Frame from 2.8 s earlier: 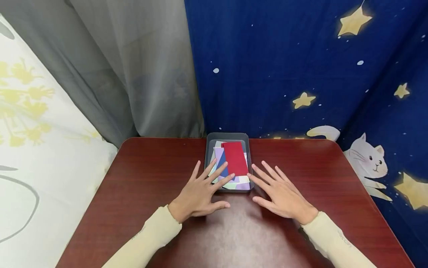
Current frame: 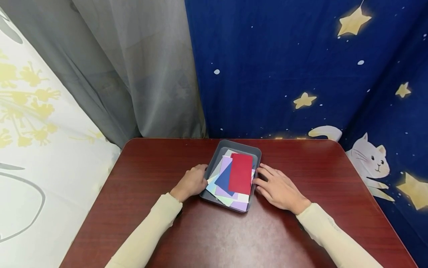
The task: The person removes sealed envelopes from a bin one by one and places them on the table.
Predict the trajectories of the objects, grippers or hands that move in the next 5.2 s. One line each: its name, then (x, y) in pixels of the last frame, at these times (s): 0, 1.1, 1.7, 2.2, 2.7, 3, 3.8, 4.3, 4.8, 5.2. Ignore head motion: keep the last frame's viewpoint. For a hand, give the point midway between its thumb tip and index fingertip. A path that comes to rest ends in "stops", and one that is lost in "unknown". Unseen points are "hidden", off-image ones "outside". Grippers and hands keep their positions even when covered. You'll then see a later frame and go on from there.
dark gray plastic tray: (231, 175) (237, 202) (238, 212) (237, 216) stops
red envelope: (241, 173) (241, 173) (241, 173) (241, 173) (241, 173) (241, 173) (238, 218) (239, 216) (238, 210) (240, 202)
left hand: (202, 172) (207, 178) (214, 180) (216, 182) (203, 185) (193, 192) (193, 206) stops
right hand: (251, 185) (244, 231) (234, 257) (230, 261) (238, 237) (242, 230) (243, 233) (242, 234) (242, 228) (243, 219)

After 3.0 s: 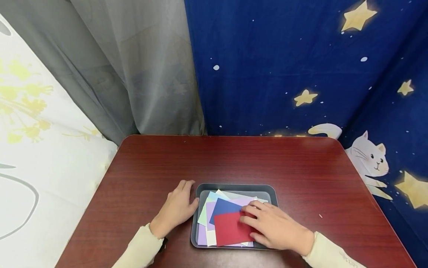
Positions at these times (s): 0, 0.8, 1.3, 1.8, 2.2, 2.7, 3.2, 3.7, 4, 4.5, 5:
red envelope: (239, 226) (241, 225) (242, 224) (242, 217) (243, 209) (247, 199) (254, 188) (260, 176) (264, 169) (270, 163) (275, 162)
left hand: (192, 191) (192, 205) stops
right hand: (241, 230) (242, 232) (242, 234) (241, 227) (242, 218) (246, 208) (252, 196) (259, 185) (262, 178) (267, 170) (273, 167)

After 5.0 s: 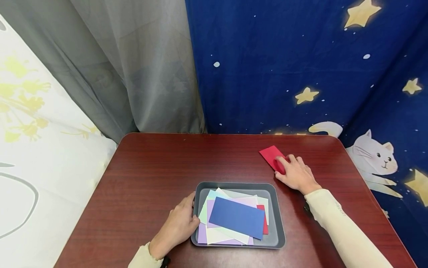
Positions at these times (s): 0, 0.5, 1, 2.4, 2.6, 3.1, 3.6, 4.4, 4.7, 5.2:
right hand: (274, 166) (274, 164) (272, 160) (263, 169) (259, 176) (244, 194) (232, 213) (230, 222) stops

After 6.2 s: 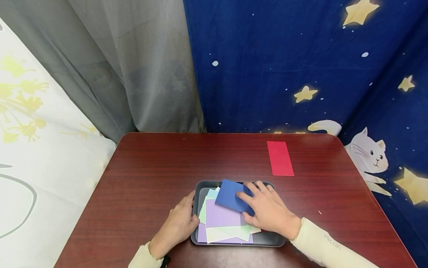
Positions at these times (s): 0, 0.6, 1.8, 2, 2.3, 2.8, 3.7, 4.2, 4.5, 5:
blue envelope: (242, 199) (248, 189) (269, 168) (272, 165) (277, 163) (286, 160) (301, 156) (304, 156) stops
right hand: (236, 205) (243, 193) (267, 172) (270, 171) (275, 168) (284, 164) (295, 157) stops

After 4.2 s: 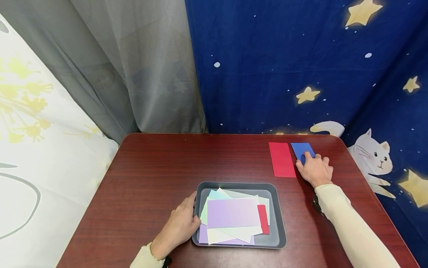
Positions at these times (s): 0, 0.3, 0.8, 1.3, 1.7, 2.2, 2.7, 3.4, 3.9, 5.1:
right hand: (299, 158) (298, 158) (297, 158) (285, 158) (270, 163) (251, 174) (237, 188) (226, 213) (227, 220) (230, 217)

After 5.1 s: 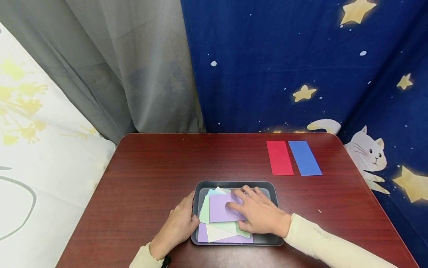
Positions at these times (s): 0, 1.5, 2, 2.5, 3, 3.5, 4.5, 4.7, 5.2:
lavender envelope: (234, 207) (255, 175) (263, 167) (270, 162) (281, 158) (293, 153) (321, 153) (326, 153) (330, 155)
right hand: (228, 215) (251, 181) (260, 174) (267, 168) (278, 164) (290, 159) (316, 156) (320, 156) (324, 157)

